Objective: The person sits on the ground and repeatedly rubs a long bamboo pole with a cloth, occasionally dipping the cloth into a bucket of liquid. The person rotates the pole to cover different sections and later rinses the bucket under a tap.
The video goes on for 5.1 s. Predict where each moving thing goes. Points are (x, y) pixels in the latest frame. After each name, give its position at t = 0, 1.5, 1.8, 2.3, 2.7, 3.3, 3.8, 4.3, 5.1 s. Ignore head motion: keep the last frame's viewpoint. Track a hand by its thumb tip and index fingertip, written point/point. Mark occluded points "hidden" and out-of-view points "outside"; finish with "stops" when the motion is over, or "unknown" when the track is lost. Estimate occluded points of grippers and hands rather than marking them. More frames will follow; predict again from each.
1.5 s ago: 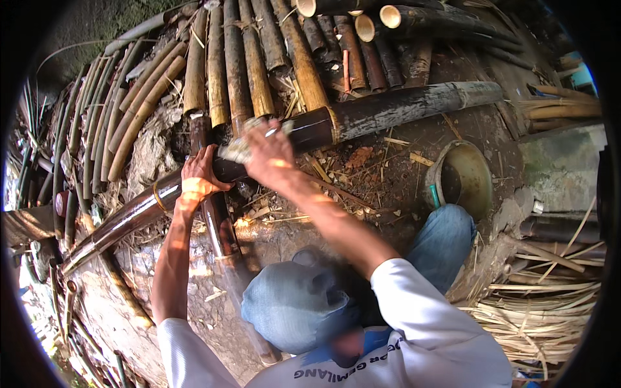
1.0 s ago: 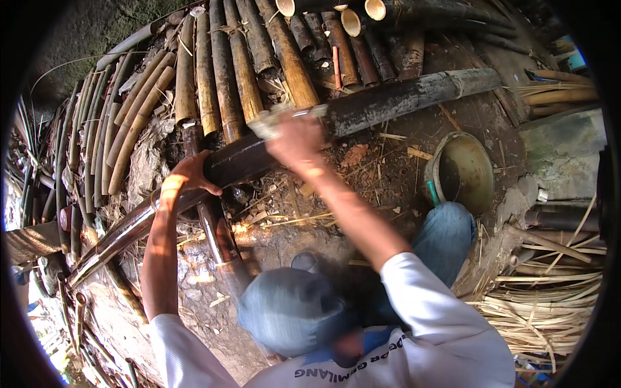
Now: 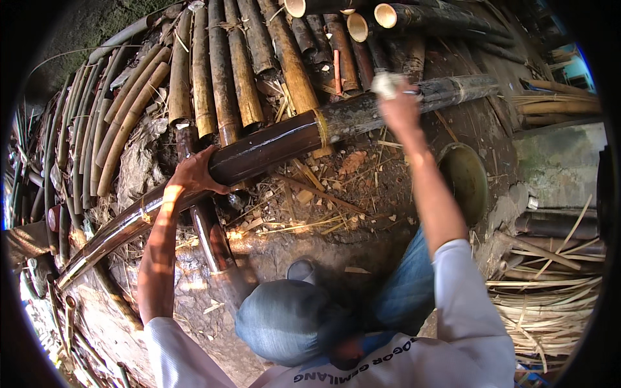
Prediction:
long dark bamboo pole: (267, 146) (232, 150) (234, 139) (249, 132) (248, 127) (238, 135) (236, 138) (212, 149) (286, 130)
whitish scrubbing cloth: (387, 85) (250, 122) (257, 111) (407, 84) (455, 177) (439, 124) (159, 193) (286, 89) (221, 155)
left hand: (225, 194)/(213, 149) (197, 194)/(179, 155) (193, 188)/(178, 146) (193, 187)/(176, 149) (189, 189)/(177, 151) (179, 115)/(202, 130) (132, 130)/(167, 128) (164, 121)/(181, 130) (213, 197)/(187, 161)
right hand: (376, 95)/(385, 87) (234, 136)/(228, 127) (269, 116)/(270, 96) (402, 81)/(400, 83) (453, 168)/(463, 168) (446, 114)/(435, 105) (172, 191)/(167, 169) (278, 102)/(294, 81) (246, 155)/(242, 131)

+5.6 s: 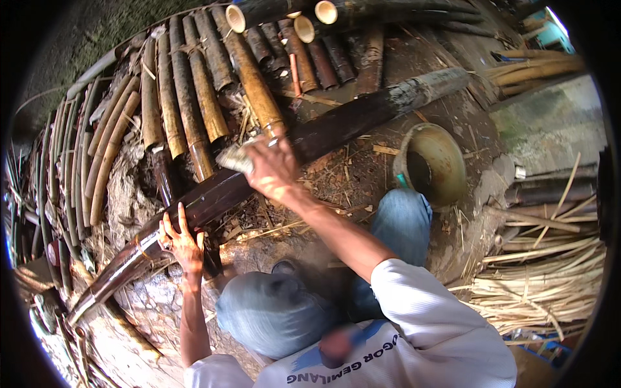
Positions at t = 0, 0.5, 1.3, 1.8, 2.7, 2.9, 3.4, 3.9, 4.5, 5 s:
long dark bamboo pole: (228, 189) (240, 179) (243, 187) (229, 198) (237, 192) (224, 203) (223, 192) (222, 206) (237, 190) (223, 206)
whitish scrubbing cloth: (236, 158) (255, 143) (330, 122) (244, 169) (265, 152) (235, 183) (244, 174) (235, 183) (268, 159) (230, 183)
left hand: (201, 232)/(180, 205) (206, 227)/(188, 189) (214, 239)/(193, 196) (195, 228)/(193, 203) (209, 235)/(190, 201) (199, 239)/(182, 205) (196, 235)/(177, 200) (190, 230)/(184, 215) (206, 244)/(176, 209) (200, 245)/(176, 213)
right hand: (256, 163)/(251, 143) (272, 149)/(273, 132) (325, 133)/(334, 112) (263, 165)/(257, 146) (277, 160)/(285, 136) (257, 177)/(248, 159) (267, 171)/(259, 148) (251, 182)/(236, 166) (283, 164)/(276, 144) (242, 185)/(238, 160)

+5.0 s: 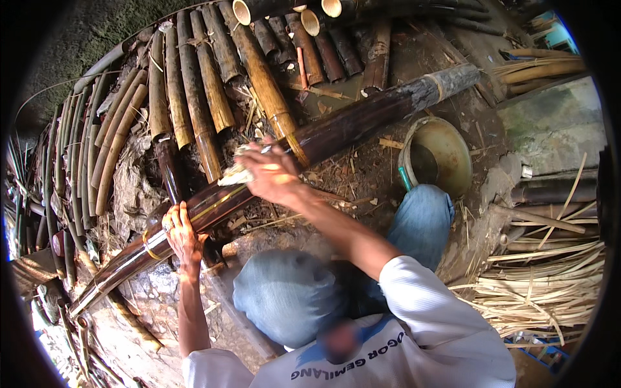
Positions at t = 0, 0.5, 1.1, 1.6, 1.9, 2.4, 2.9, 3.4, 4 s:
long dark bamboo pole: (228, 196) (224, 197) (217, 183) (225, 175) (247, 152) (244, 153) (241, 154) (244, 153) (268, 137)
whitish scrubbing cloth: (236, 173) (232, 178) (233, 167) (246, 154) (382, 79) (431, 150) (427, 144) (190, 198) (300, 97)
left hand: (205, 234)/(182, 201) (206, 228)/(179, 192) (205, 216)/(184, 179) (210, 211)/(185, 177) (209, 201)/(185, 172) (201, 203)/(180, 173) (206, 200)/(183, 173) (156, 157)/(187, 158) (273, 167)/(248, 123)
right hand: (248, 175)/(244, 150) (252, 176)/(244, 152) (251, 167)/(239, 151) (259, 162)/(246, 139) (379, 68)/(368, 70) (427, 148)/(436, 144) (439, 137)/(427, 130) (196, 203)/(193, 182) (307, 106)/(318, 89)

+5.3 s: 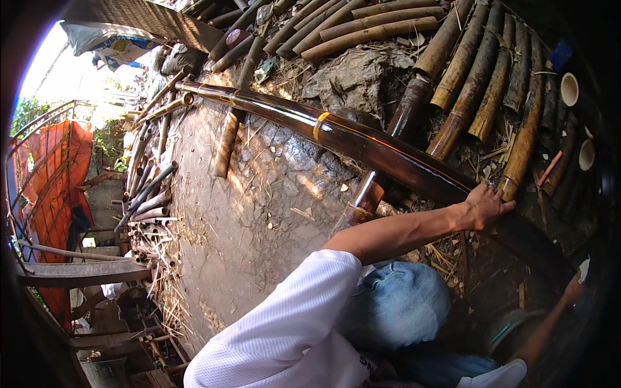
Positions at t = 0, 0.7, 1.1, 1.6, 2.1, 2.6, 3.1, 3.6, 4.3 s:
long dark bamboo pole: (417, 170) (419, 177) (398, 171) (377, 159) (418, 174) (395, 169) (385, 173) (390, 167) (403, 179)
whitish scrubbing cloth: (582, 274) (577, 272) (569, 264) (505, 201) (546, 227) (430, 171) (414, 170) (430, 176) (552, 242)
left hand: (491, 220)/(512, 203) (486, 221)/(511, 208) (446, 215)/(482, 193) (338, 164)/(359, 128) (374, 180)/(389, 137) (360, 176)/(373, 129) (350, 174)/(362, 137) (331, 169)/(350, 118) (325, 163)/(336, 129)
right hand: (580, 270)/(580, 281) (573, 270)/(575, 278) (566, 264)/(575, 266) (498, 211)/(512, 196) (541, 229)/(559, 219) (443, 178)/(460, 169) (424, 177)/(435, 162) (438, 183)/(447, 169) (547, 234)/(560, 236)

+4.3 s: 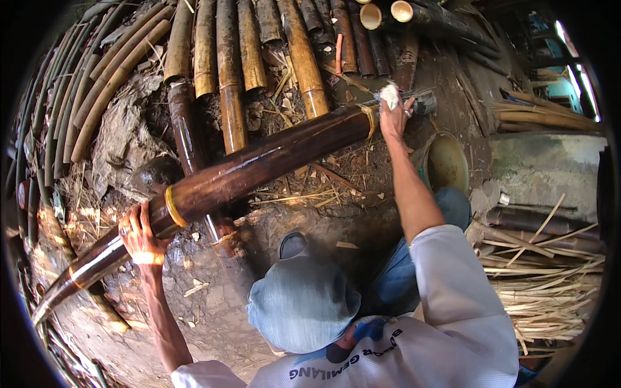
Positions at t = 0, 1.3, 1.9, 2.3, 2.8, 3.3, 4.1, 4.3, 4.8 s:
long dark bamboo pole: (228, 179) (192, 189) (224, 193) (236, 185) (230, 178) (233, 179) (238, 195) (241, 195) (245, 203)
whitish scrubbing cloth: (389, 96) (193, 171) (249, 158) (378, 120) (358, 101) (345, 109) (396, 118) (331, 142) (347, 147)
left hand: (163, 236)/(143, 201) (163, 230)/(143, 192) (164, 232)/(150, 225) (165, 245)/(144, 209) (156, 234)/(140, 203) (153, 231)/(142, 205) (164, 250)/(143, 220) (165, 250)/(146, 226) (160, 246)/(152, 240)
right hand: (380, 96)/(392, 87) (225, 165)/(223, 141) (256, 161)/(257, 141) (367, 125)/(389, 106) (353, 109)/(367, 93) (341, 119)/(362, 102) (383, 122)/(391, 107) (336, 150)/(341, 129) (357, 151)/(356, 122)

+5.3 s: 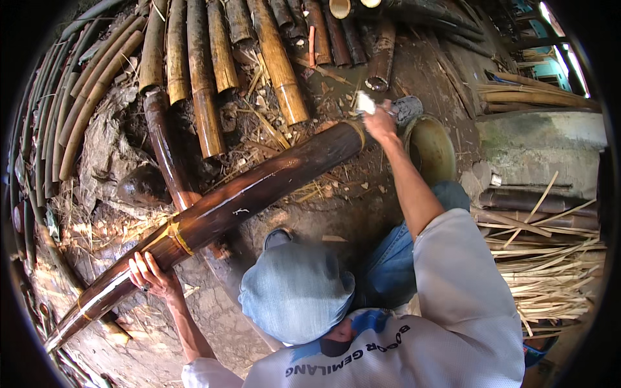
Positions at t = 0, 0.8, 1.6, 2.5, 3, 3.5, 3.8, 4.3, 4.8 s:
long dark bamboo pole: (223, 207) (219, 208) (186, 182) (216, 163) (205, 160) (192, 173) (212, 162) (189, 177) (230, 148)
whitish scrubbing cloth: (366, 103) (355, 118) (200, 174) (448, 134) (419, 117) (373, 94) (158, 206) (371, 79) (351, 83)
left hand: (160, 255)/(144, 253) (158, 259)/(143, 249) (146, 241)/(139, 200) (123, 206)/(124, 198) (115, 210)/(114, 198) (123, 197)/(129, 186) (113, 202)/(125, 182) (122, 197)/(124, 176) (219, 183)/(189, 147)
right hand: (353, 115)/(365, 100) (350, 122)/(358, 111) (218, 176)/(197, 159) (443, 127)/(449, 132) (384, 155)/(389, 148) (371, 99)/(363, 88) (163, 200)/(150, 181) (363, 84)/(374, 71) (344, 86)/(353, 69)

